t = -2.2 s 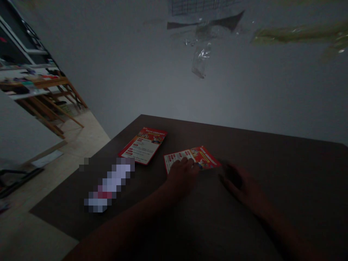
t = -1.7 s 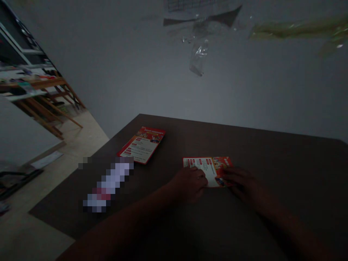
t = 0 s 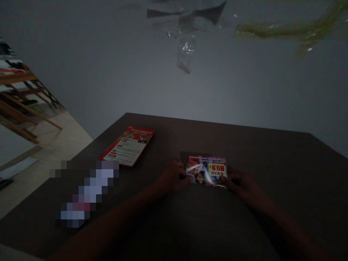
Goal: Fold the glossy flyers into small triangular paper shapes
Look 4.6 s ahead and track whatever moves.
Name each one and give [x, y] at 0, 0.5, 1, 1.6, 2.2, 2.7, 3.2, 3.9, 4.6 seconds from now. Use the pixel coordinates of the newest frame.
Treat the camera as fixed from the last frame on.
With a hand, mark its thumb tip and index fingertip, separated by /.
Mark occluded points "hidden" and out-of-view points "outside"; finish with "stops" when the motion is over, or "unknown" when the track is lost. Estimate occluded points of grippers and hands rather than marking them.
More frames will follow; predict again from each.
left hand: [192, 180]/[188, 181] [192, 172]/[186, 177] stops

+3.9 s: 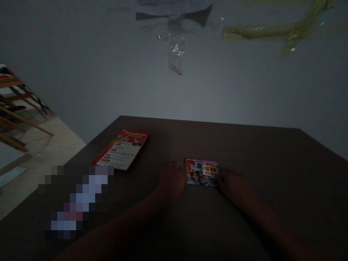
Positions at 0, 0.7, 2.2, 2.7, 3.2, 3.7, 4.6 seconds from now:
glossy colorful flyer: [201, 173] [201, 173] [205, 179] [201, 183] stops
left hand: [187, 172]/[182, 176] [186, 173]/[182, 177] [194, 166]/[194, 165] [193, 168]/[193, 170] [193, 169]/[193, 172] stops
right hand: [217, 176]/[221, 183] [217, 176]/[221, 184] [217, 168]/[215, 174] [214, 170]/[213, 179] stops

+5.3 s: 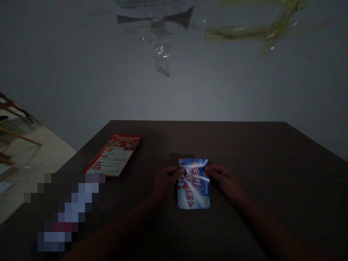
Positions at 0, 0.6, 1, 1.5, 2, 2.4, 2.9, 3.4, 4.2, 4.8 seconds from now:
glossy colorful flyer: [194, 183] [194, 183] [196, 184] [196, 184] [206, 183] [193, 158] [193, 155] [198, 158] [196, 159] [195, 158]
left hand: [186, 169]/[185, 175] [186, 169]/[186, 174] [183, 167]/[183, 177] [182, 162]/[182, 165] [182, 176]/[188, 173] [181, 169]/[180, 169] [190, 170]/[189, 173] [167, 153]/[167, 154] [176, 157]/[176, 159] [171, 159]/[172, 155]
right hand: [205, 168]/[204, 175] [205, 168]/[205, 175] [205, 168]/[205, 176] [205, 168]/[207, 178] [208, 170]/[209, 176] [215, 163]/[211, 160] [195, 176]/[195, 176] [201, 176]/[205, 182] [198, 178]/[202, 184] [200, 179]/[204, 184]

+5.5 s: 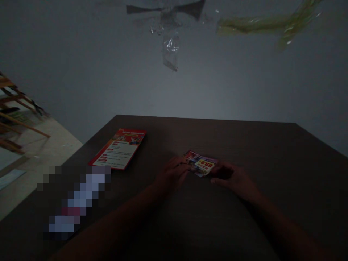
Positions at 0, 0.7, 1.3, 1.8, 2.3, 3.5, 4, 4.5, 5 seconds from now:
glossy colorful flyer: [200, 164] [202, 177] [199, 174] [199, 167] [203, 169] [197, 182] [195, 185] [194, 185] [194, 181]
left hand: [187, 171]/[192, 169] [188, 180]/[195, 179] [187, 181]/[190, 176] [187, 177]/[187, 176] [187, 167]/[188, 167] [193, 183]/[195, 177] [193, 181]/[195, 175] [190, 177]/[194, 172] [186, 178]/[190, 171]
right hand: [212, 182]/[212, 172] [214, 182]/[207, 174] [216, 181]/[209, 179] [211, 176]/[207, 175] [216, 167]/[210, 172] [203, 185]/[196, 179] [201, 183]/[194, 173] [198, 179]/[193, 172] [202, 177]/[198, 171]

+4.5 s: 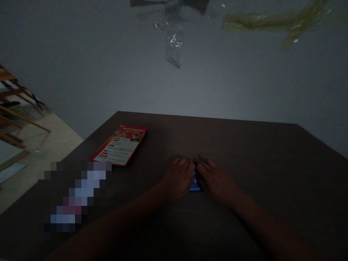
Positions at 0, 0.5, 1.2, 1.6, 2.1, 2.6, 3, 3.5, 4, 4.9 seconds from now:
glossy colorful flyer: [195, 182] [195, 178] [196, 175] [197, 171] [202, 172] [203, 172] [201, 170] [200, 167] [207, 164] [208, 171]
left hand: [191, 174]/[195, 169] [187, 175]/[191, 168] [179, 174]/[180, 171] [184, 175]/[184, 170] [186, 191]/[193, 171] unknown
right hand: [199, 176]/[194, 170] [203, 174]/[199, 169] [215, 173]/[209, 164] [206, 181]/[204, 168] [205, 192]/[203, 166] [206, 193]/[204, 168] [213, 190]/[206, 179] [211, 179]/[205, 176] [213, 171]/[209, 167] [216, 167]/[219, 167]

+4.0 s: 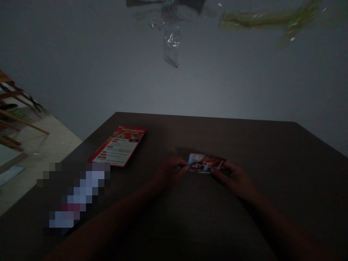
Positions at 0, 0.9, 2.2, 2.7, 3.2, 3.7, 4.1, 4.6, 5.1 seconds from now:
glossy colorful flyer: [206, 164] [207, 171] [203, 163] [204, 164] [203, 164] [204, 167] [206, 174] stops
left hand: [188, 168]/[188, 169] [188, 166]/[187, 166] [189, 167]/[186, 160] [189, 167]/[188, 167] [188, 168]/[187, 166] [190, 169]/[189, 168] [193, 173]/[193, 173] stops
right hand: [212, 171]/[208, 166] [215, 167]/[218, 167] [216, 170]/[217, 175] [215, 169]/[218, 172] [215, 170]/[220, 175] [212, 171]/[217, 155] [211, 168]/[211, 169] stops

